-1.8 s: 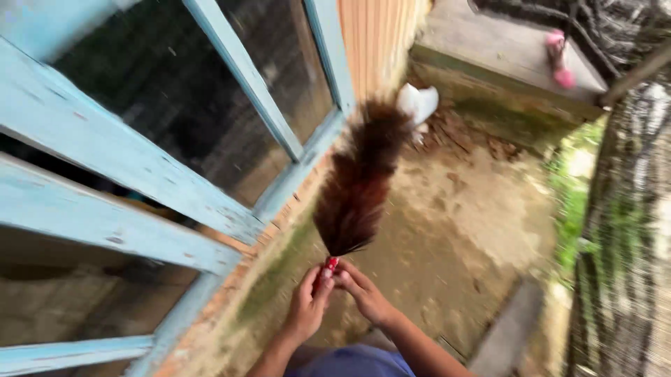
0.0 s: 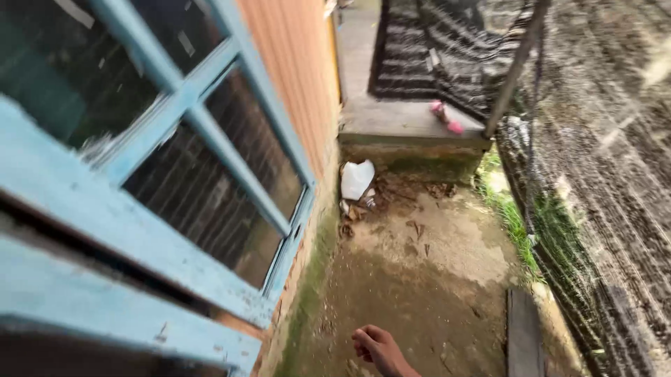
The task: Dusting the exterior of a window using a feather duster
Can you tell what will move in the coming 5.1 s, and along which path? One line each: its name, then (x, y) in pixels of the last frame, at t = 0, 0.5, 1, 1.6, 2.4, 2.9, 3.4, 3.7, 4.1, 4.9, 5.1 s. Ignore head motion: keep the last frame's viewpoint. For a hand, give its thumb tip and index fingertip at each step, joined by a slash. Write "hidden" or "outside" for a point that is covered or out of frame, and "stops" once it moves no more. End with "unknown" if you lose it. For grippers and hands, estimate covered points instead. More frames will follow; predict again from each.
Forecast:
brown feather duster with red handle: hidden (37, 194) (295, 316) (312, 292) (273, 318) (276, 318) (280, 308) (284, 302) (282, 311) stops
right hand: (356, 331)/(355, 341) (325, 347)/(330, 357) (329, 362)/(332, 373) (331, 364)/(332, 374) (330, 367)/(327, 375) outside (352, 366)/(351, 374) (357, 364)/(356, 373) (355, 352)/(351, 355) (359, 347)/(354, 351) (360, 347)/(355, 350)

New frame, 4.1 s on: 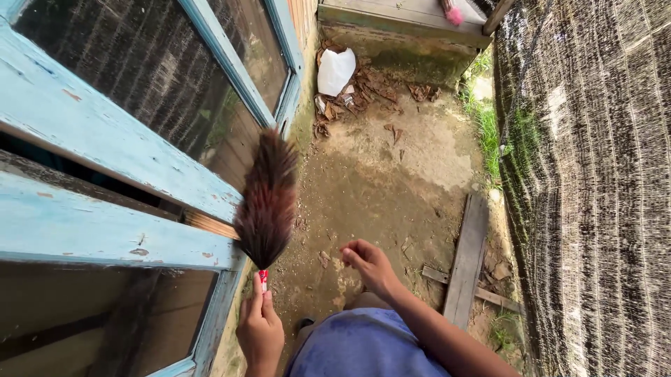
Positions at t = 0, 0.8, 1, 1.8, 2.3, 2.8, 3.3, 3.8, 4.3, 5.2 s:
brown feather duster with red handle: (267, 212) (262, 211) (262, 211) (258, 209) (270, 196) (343, 181) (396, 136) (219, 198) (207, 215) (209, 188)
left hand: (267, 294)/(255, 274) (263, 298)/(251, 279) (264, 298)/(252, 279) (260, 296)/(249, 279) (268, 279)/(258, 263) (318, 250)/(313, 232) (392, 225)/(378, 208) (336, 201)/(304, 203) (302, 170)/(276, 191) (337, 145)/(322, 161)
right hand: (345, 250)/(340, 253) (350, 247)/(344, 250) (351, 247)/(345, 249) (349, 248)/(344, 250) (372, 239)/(367, 240) (406, 227)/(401, 227) (403, 220)/(390, 209) (303, 163)/(291, 157) (267, 155)/(272, 165) (270, 139)/(276, 146)

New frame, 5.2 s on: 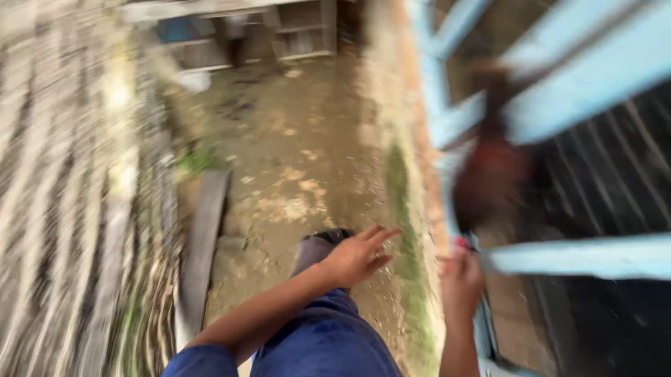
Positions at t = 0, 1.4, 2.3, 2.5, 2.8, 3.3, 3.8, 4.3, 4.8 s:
brown feather duster with red handle: (491, 170) (396, 318) (410, 185) (402, 191) (393, 189) (382, 207) (372, 215) (360, 234) (307, 276)
left hand: (390, 258)/(400, 231) (302, 232)/(318, 242) (313, 160)/(321, 174) (322, 133)/(330, 146) (329, 105)/(334, 116) (326, 112)/(331, 123) (303, 132)/(303, 142) (292, 157)/(291, 168) (285, 186)/(290, 202)
right hand: (461, 252)/(450, 253) (330, 258)/(336, 248) (342, 205)/(332, 209) (337, 196)/(328, 201) (331, 177)/(313, 176) (329, 182)/(309, 179) (319, 191)/(313, 194) (303, 210)/(295, 205) (285, 198)/(284, 189)

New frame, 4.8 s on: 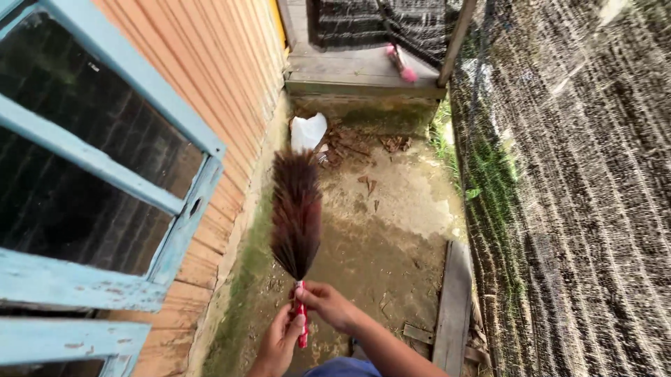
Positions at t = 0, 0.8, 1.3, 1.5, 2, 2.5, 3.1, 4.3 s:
brown feather duster with red handle: (297, 222) (141, 236) (162, 245) (150, 225) (131, 196) (115, 182) (126, 197) (102, 161)
left hand: (300, 317)/(304, 304) (137, 320)/(122, 300) (148, 320)/(138, 299) (146, 309)/(134, 287) (119, 280)/(110, 258) (108, 274)/(97, 252) (121, 287)/(108, 266) (93, 254)/(74, 232)
right hand: (296, 291)/(297, 305) (290, 302)/(285, 299) (253, 321)/(252, 319) (261, 318)/(259, 316) (288, 292)/(287, 288) (297, 289)/(295, 286) (284, 299)/(284, 296) (294, 279)/(291, 278)

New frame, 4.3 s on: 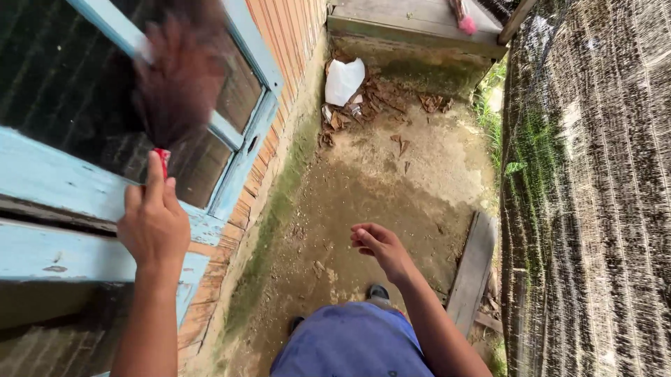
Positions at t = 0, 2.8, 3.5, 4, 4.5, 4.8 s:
brown feather duster with red handle: (180, 79) outside (239, 230) (281, 308) (254, 340) (240, 329)
left hand: (169, 181)/(152, 155) (31, 323)/(23, 271) (253, 332)/(237, 312) (259, 371)/(257, 343) outside/(258, 375) outside
right hand: (360, 231)/(352, 230) (296, 251)/(295, 250) (256, 319)/(253, 306) (301, 333)/(306, 330) (304, 349)/(314, 353) outside

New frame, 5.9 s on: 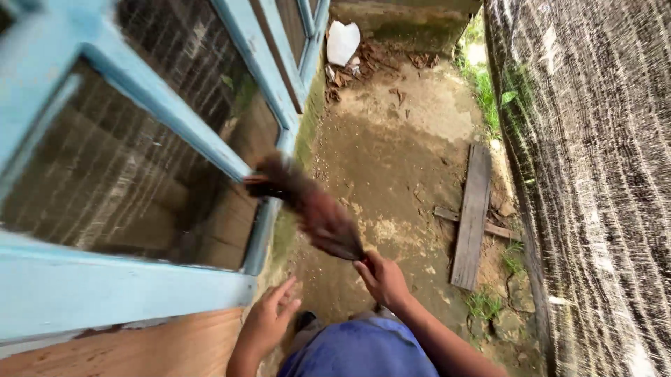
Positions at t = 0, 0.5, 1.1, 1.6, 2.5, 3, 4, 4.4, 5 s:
brown feather duster with red handle: (315, 213) (312, 207) (370, 205) (332, 201) (245, 207) (435, 283) outside stops
left hand: (298, 303)/(296, 279) (281, 317)/(274, 321) (336, 314)/(339, 303) (317, 279)/(320, 268) (265, 287)/(251, 267) (445, 291)/(436, 285) (597, 337)/(602, 332) (450, 174)/(443, 142) (400, 106)/(391, 77)
right hand: (357, 265)/(360, 262) (315, 276)/(324, 285) (353, 267)/(337, 278) (369, 276)/(360, 270) (411, 228)/(402, 226) (436, 252)/(427, 244) (523, 198)/(516, 185) (507, 166)/(523, 142) (469, 111)/(483, 94)

